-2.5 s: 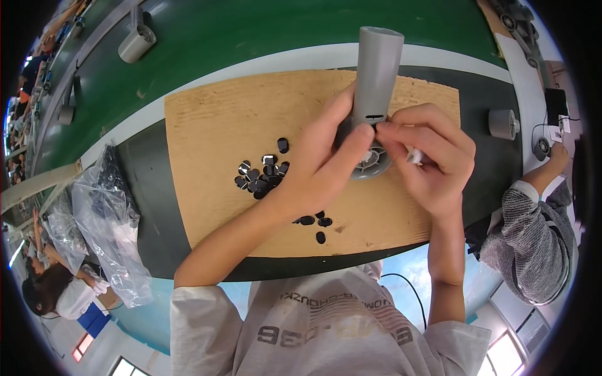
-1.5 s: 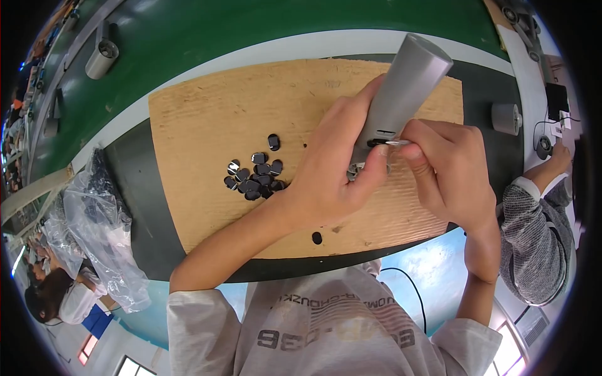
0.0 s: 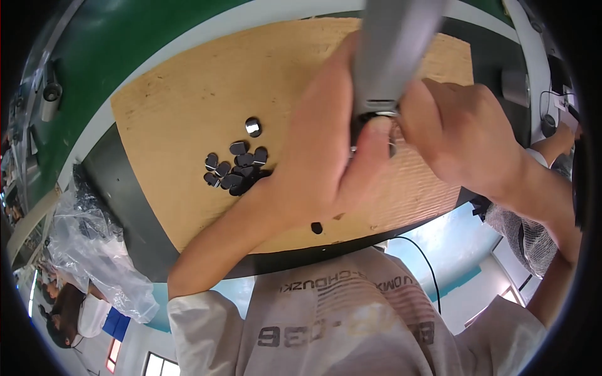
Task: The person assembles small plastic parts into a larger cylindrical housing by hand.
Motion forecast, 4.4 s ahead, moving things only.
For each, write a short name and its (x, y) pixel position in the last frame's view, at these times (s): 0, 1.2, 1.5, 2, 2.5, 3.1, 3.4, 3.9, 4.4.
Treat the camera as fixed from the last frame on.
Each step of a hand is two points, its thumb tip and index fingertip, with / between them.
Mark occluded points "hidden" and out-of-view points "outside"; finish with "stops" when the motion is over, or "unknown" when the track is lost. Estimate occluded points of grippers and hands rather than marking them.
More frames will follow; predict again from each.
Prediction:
gray hair dryer housing: (388, 70) (433, 98) (442, 132) (364, 63) (369, 65) (513, 320) (505, 328) (500, 310) outside
gray hair dryer housing: (515, 86) (515, 86) (515, 86) (515, 86) (504, 79) (492, 78) stops
small white-handled metal tool: (393, 114) (408, 146) hidden hidden hidden (498, 122) (498, 121) (496, 121) (472, 135)
black oval button cap: (373, 117) (396, 149) (380, 130) (346, 94) (342, 87) (436, 279) (436, 292) (421, 270) hidden
left hand: (370, 121)/(370, 57) (392, 147)/(393, 60) (401, 148)/(424, 79) (343, 93)/(359, 43) (343, 90)/(359, 53) (420, 319)/(480, 153) (412, 330)/(482, 168) (407, 317)/(446, 115) outside
right hand: (408, 120)/(414, 104) (434, 139)/(434, 131) (431, 151)/(430, 138) (518, 87)/(512, 89) (524, 78)/(523, 73) (509, 69)/(505, 62) (510, 69)/(505, 61) (510, 69)/(506, 61) (505, 72)/(503, 66)

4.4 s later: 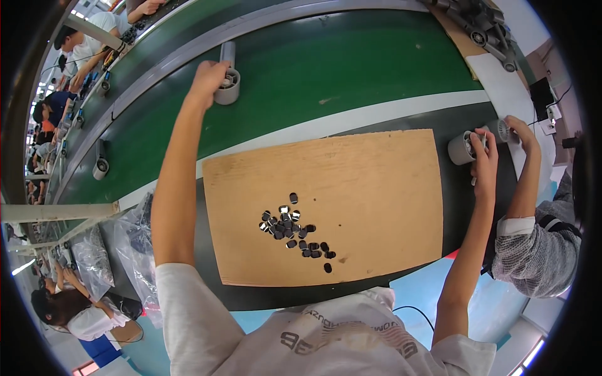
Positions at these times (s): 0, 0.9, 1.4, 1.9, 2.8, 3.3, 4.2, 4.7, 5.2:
gray hair dryer housing: (227, 79) (166, 143) stops
gray hair dryer housing: (466, 149) (305, 145) (320, 152) (335, 159) (342, 154) (352, 159) (332, 152) (340, 155) (355, 156)
small white-handled metal tool: (447, 194) (340, 235) (357, 213) (375, 187) (380, 181) (359, 186) (376, 169) (381, 180) (397, 179)
black oval button cap: hidden hidden (340, 214) (339, 182) (342, 181) (347, 189) (335, 165) (342, 177) (350, 185)
left hand: (228, 64)/(225, 72) (320, 155)/(319, 128) (326, 162)/(324, 129) (337, 196)/(334, 140) (335, 182)/(336, 140) (344, 197)/(344, 144) (338, 170)/(338, 128) (342, 183)/(337, 137) (351, 194)/(346, 141)
right hand: (473, 134)/(473, 130) (337, 217)/(335, 208) (343, 218)/(344, 212) (354, 184)/(348, 177) (375, 187)/(364, 181) (360, 193)/(367, 190) (348, 178)/(343, 163) (357, 184)/(350, 175) (377, 190)/(370, 181)

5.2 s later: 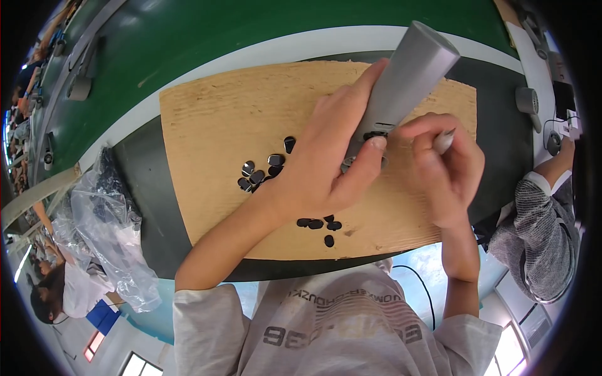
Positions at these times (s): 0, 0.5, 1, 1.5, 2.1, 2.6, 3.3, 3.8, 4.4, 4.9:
gray hair dryer housing: (397, 96) (408, 107) (405, 103) (404, 102) (417, 114) (426, 147) (428, 151) (421, 123) (333, 41) outside
small white-handled metal tool: (443, 142) (444, 163) (431, 190) (403, 143) (395, 152) (392, 172) (394, 175) hidden hidden hidden
black oval button cap: (375, 136) (382, 141) (378, 139) (376, 141) (382, 151) (386, 170) (388, 172) (379, 156) (326, 70) hidden
left hand: (373, 150)/(376, 68) (377, 154)/(391, 77) (372, 146)/(385, 85) (372, 152)/(384, 81) (378, 157)/(399, 85) (375, 170)/(406, 106) (389, 175)/(409, 106) (382, 160)/(401, 92) (324, 48)/(344, 27) outside
right hand: (411, 149)/(405, 136) (417, 156)/(413, 150) (394, 148)/(393, 138) (397, 153)/(400, 148) (396, 157)/(401, 159) (399, 178)/(391, 170) (398, 177)/(391, 174) (392, 164)/(387, 168) (518, 139)/(500, 151) (500, 132)/(520, 132)

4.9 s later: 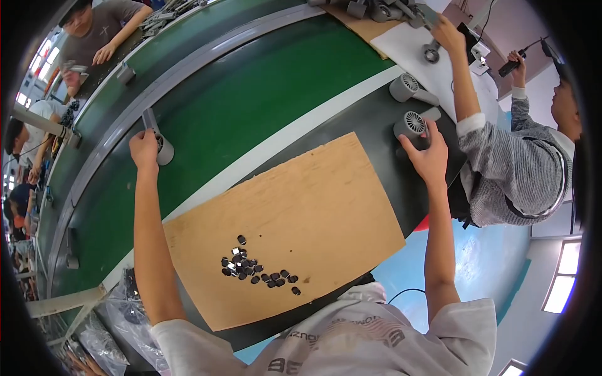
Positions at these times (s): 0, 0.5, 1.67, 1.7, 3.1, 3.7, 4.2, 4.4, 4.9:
gray hair dryer housing: (159, 141) (129, 221) stops
gray hair dryer housing: (415, 127) (291, 194) (268, 183) (264, 182) (284, 191) (288, 193) (291, 191) (286, 192) (303, 194)
small white-handled metal tool: hidden hidden (320, 253) (325, 247) (335, 188) (335, 205) (333, 224) (327, 225) (310, 212)
black oval button cap: hidden hidden hidden hidden (298, 203) (294, 212) (295, 212) (291, 210) (301, 221)
left hand: (147, 129)/(145, 132) (275, 171)/(279, 164) (277, 191)/(249, 159) (276, 194)/(247, 161) (282, 203)/(271, 169) (293, 221)/(269, 172) (299, 218)/(271, 175) (293, 215)/(276, 176) (304, 229)/(283, 181)
right hand: (403, 137)/(422, 120) (309, 227)/(296, 194) (308, 263)/(306, 259) (311, 258)/(310, 253) (303, 203)/(305, 196) (306, 210)/(305, 204) (313, 218)/(302, 210) (317, 222)/(301, 210) (311, 212)/(316, 214)

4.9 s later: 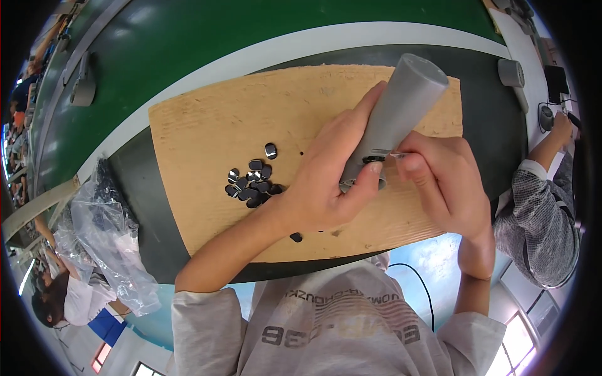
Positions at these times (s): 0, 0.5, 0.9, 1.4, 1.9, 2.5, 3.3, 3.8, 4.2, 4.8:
gray hair dryer housing: (392, 122) (405, 128) (426, 154) (426, 145) (420, 132) (393, 121) (407, 140) (433, 153) (434, 146) (408, 129)
small white-handled metal tool: (397, 155) (388, 167) (390, 186) (389, 182) (388, 170) (387, 170) (386, 171) (400, 183) (401, 180) (394, 164)
black oval button cap: (373, 159) (377, 167) (385, 185) (383, 178) (381, 171) (372, 156) (377, 171) (392, 181) (387, 174) (376, 160)
left hand: (369, 170)/(372, 90) (373, 176)/(384, 96) (383, 189)/(395, 112) (383, 180)/(402, 109) (380, 175)/(399, 104) (370, 163)/(385, 97) (373, 180)/(398, 115) (383, 184)/(413, 119) (382, 181)/(418, 112) (375, 171)/(402, 101)
right hand: (403, 157)/(401, 159) (389, 172)/(399, 172) (396, 189)/(386, 182) (399, 187)/(384, 176) (386, 177)/(375, 165) (423, 165)/(414, 165) (397, 177)/(399, 183) (392, 190)/(408, 174) (393, 188)/(403, 170) (397, 173)/(406, 173)

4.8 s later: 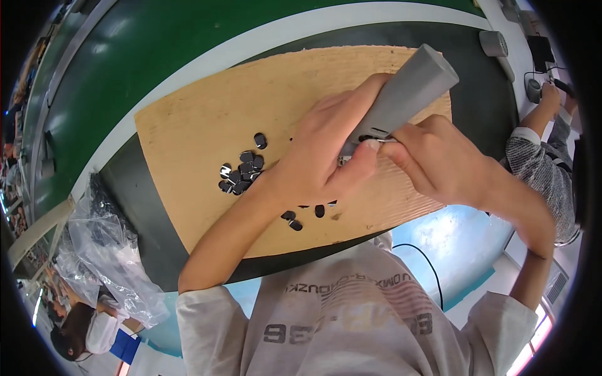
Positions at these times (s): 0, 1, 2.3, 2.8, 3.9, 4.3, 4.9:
gray hair dryer housing: (397, 103) (398, 109) (285, 48) (322, 68) (349, 70) (358, 70) (358, 72)
small white-handled metal tool: (387, 140) (380, 148) (344, 208) (403, 160) (413, 95) (420, 109) (411, 143)
black oval button cap: (369, 138) (367, 147) (396, 127) (396, 127) hidden hidden hidden
black oval button cap: (334, 200) (334, 200) (334, 200) (378, 170) (345, 107) (352, 106) (347, 108)
left hand: (369, 148)/(388, 76) (378, 157)/(386, 85) (283, 50)/(282, 15) (303, 82)/(318, 31) (329, 122)/(323, 48) (343, 123)/(329, 50) (352, 129)/(335, 53)
right hand: (391, 149)/(400, 149) (381, 160)/(394, 149) (354, 191)/(349, 181) (370, 175)/(377, 167) (350, 126)/(367, 111) (365, 119)/(374, 105) (384, 122)/(380, 116)

